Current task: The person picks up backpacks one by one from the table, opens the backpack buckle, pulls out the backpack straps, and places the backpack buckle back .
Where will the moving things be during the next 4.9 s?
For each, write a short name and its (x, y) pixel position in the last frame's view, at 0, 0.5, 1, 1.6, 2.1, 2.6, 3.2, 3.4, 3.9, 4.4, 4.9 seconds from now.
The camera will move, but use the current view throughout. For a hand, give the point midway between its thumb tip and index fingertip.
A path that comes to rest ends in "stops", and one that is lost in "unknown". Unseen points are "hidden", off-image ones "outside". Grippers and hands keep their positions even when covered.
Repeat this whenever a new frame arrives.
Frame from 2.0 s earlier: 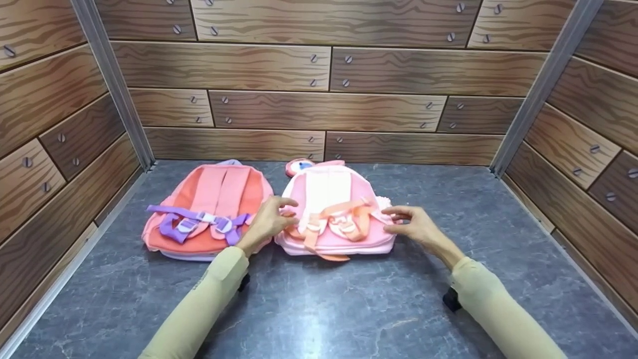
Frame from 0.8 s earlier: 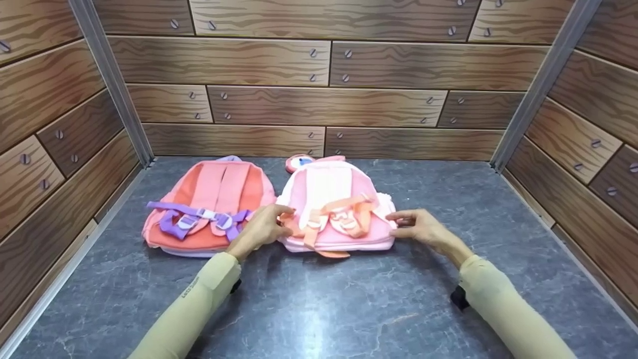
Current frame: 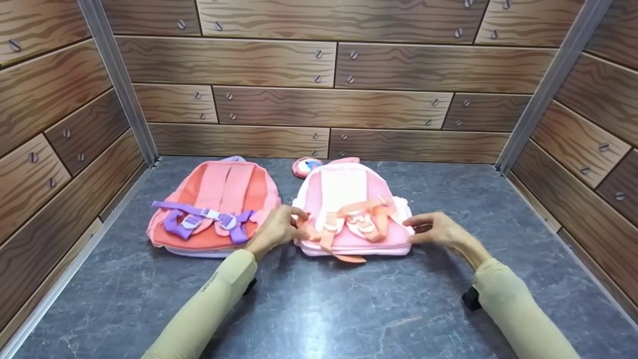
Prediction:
light pink backpack with orange straps: (351, 209) (366, 211) (382, 212) (401, 212) (419, 212) (433, 210) (441, 211) stops
left hand: (319, 231) (335, 232) (352, 233) (371, 230) (389, 230) (405, 229) (412, 229) (412, 227) (405, 228) (385, 230) (357, 225)
right hand: (412, 235) (429, 238) (447, 239) (466, 237) (483, 237) (497, 237) (508, 238) (508, 236) (503, 225) (466, 223) (427, 226)

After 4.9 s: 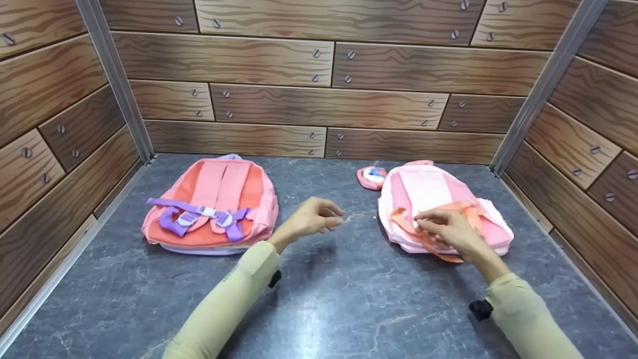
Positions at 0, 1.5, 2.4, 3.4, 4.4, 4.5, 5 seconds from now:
coral backpack with purple straps: (213, 205) (213, 205) (213, 205) (236, 207) (284, 208) (288, 208) (306, 206)
left hand: (352, 224) (256, 211) (196, 207) (211, 219) (257, 220) (261, 220) (281, 220)
right hand: (422, 225) (332, 238) (285, 232) (298, 226) (346, 226) (350, 225) (363, 215)

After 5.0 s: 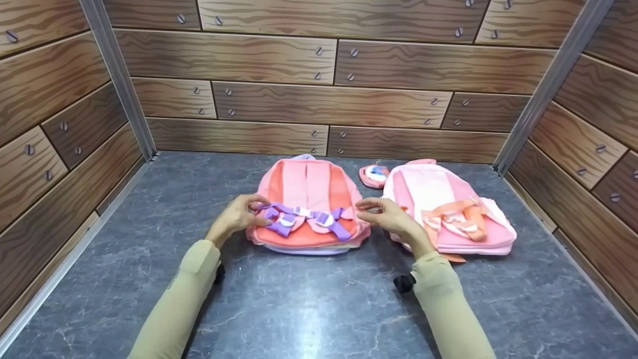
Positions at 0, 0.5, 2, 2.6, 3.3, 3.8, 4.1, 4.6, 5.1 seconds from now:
coral backpack with purple straps: (308, 204) (318, 207) (319, 208) (320, 208) (321, 208) (324, 210) stops
left hand: (283, 218) (293, 220) (330, 212) (323, 217) (325, 219) (330, 213) stops
right hand: (365, 214) (374, 212) (339, 208) (334, 218) stops

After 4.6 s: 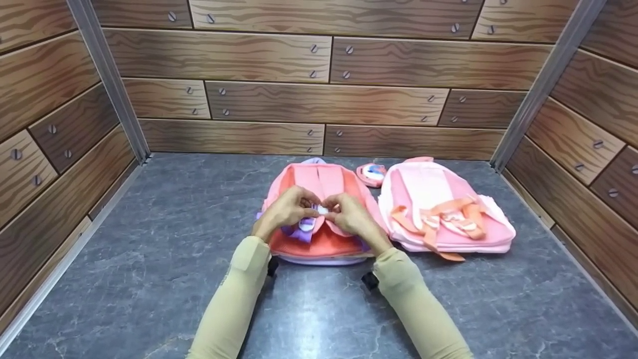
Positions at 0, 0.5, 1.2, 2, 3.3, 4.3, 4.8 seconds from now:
left hand: (331, 214) (329, 214) (327, 212) (328, 212) (321, 206) (324, 208) (327, 206)

